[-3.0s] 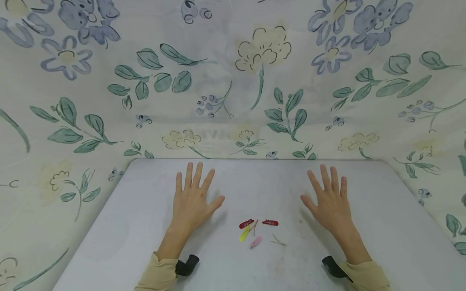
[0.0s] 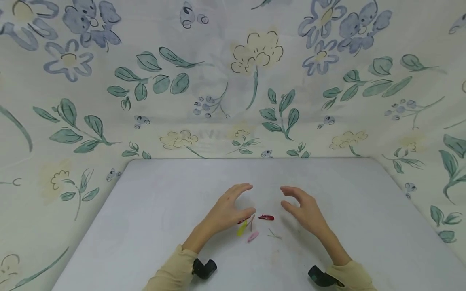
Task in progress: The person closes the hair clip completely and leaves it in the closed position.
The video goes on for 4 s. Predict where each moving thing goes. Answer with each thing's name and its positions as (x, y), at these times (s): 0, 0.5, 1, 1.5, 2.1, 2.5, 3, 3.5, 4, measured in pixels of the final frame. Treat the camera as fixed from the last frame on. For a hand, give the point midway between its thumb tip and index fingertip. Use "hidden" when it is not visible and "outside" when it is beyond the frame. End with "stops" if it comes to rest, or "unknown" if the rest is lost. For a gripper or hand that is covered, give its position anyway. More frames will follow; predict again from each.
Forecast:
left hand: (242, 196) (250, 201) (253, 210) (252, 214) (250, 218) (250, 219) (249, 217) stops
right hand: (269, 194) (267, 199) (261, 209) (257, 214) stops

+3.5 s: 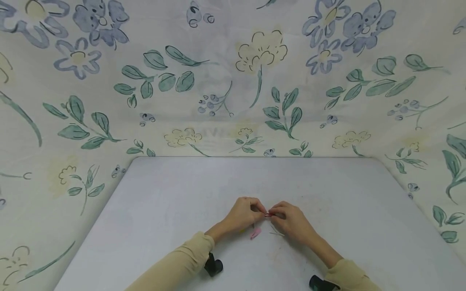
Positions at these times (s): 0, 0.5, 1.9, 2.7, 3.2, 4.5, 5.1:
red hair clip: (267, 215) (267, 214) (262, 203) (261, 197) (257, 195) (254, 189) (254, 191)
left hand: (252, 213) (253, 211) (248, 203) (246, 198) (242, 195) (238, 190) (238, 191)
right hand: (258, 214) (258, 214) (251, 201) (252, 194) (248, 194) (246, 189) (246, 190)

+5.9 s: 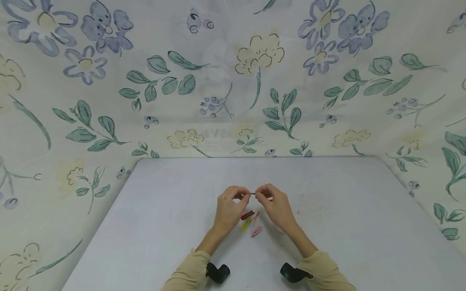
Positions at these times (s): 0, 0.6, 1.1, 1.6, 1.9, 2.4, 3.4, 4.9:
red hair clip: (253, 193) (250, 194) (248, 187) (246, 179) (246, 179) (244, 184) (243, 188) (243, 189)
left hand: (237, 194) (234, 195) (233, 187) (231, 180) (231, 180) (229, 184) (228, 189) (235, 191)
right hand: (244, 192) (242, 194) (240, 187) (237, 180) (236, 180) (235, 184) (233, 188) (248, 190)

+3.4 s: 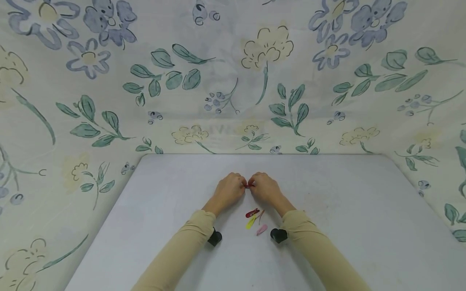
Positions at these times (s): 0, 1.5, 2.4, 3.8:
left hand: (233, 186) (240, 188) (263, 218) (266, 228)
right hand: (238, 186) (253, 188) (275, 217) (276, 231)

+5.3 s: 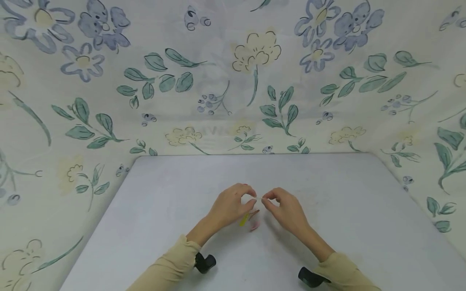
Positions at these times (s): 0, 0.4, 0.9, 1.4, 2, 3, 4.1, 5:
white hair clip: (259, 200) (252, 194) (245, 190) (244, 189) (245, 186) (248, 187) (250, 184) (258, 172)
left hand: (243, 198) (235, 193) (229, 190) (228, 190) (229, 187) (233, 187) (234, 185) (242, 174)
right hand: (252, 199) (244, 195) (238, 191) (237, 189) (237, 186) (240, 188) (241, 184) (249, 172)

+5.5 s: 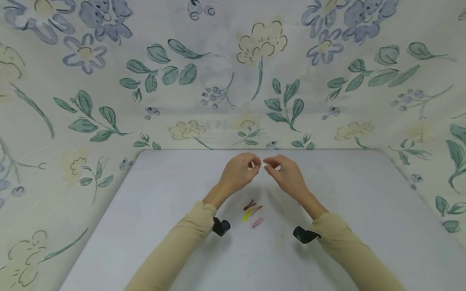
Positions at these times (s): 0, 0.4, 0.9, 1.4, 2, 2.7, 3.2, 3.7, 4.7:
white hair clip: (263, 164) (262, 164) (264, 169) (265, 176) (265, 181) stops
left hand: (247, 166) (247, 165) (249, 170) (249, 176) (248, 180) (249, 179) (249, 180) (247, 180) (246, 188)
right hand: (253, 164) (253, 164) (255, 170) (256, 176) (255, 180) (255, 180) (255, 181) (255, 180) (252, 190)

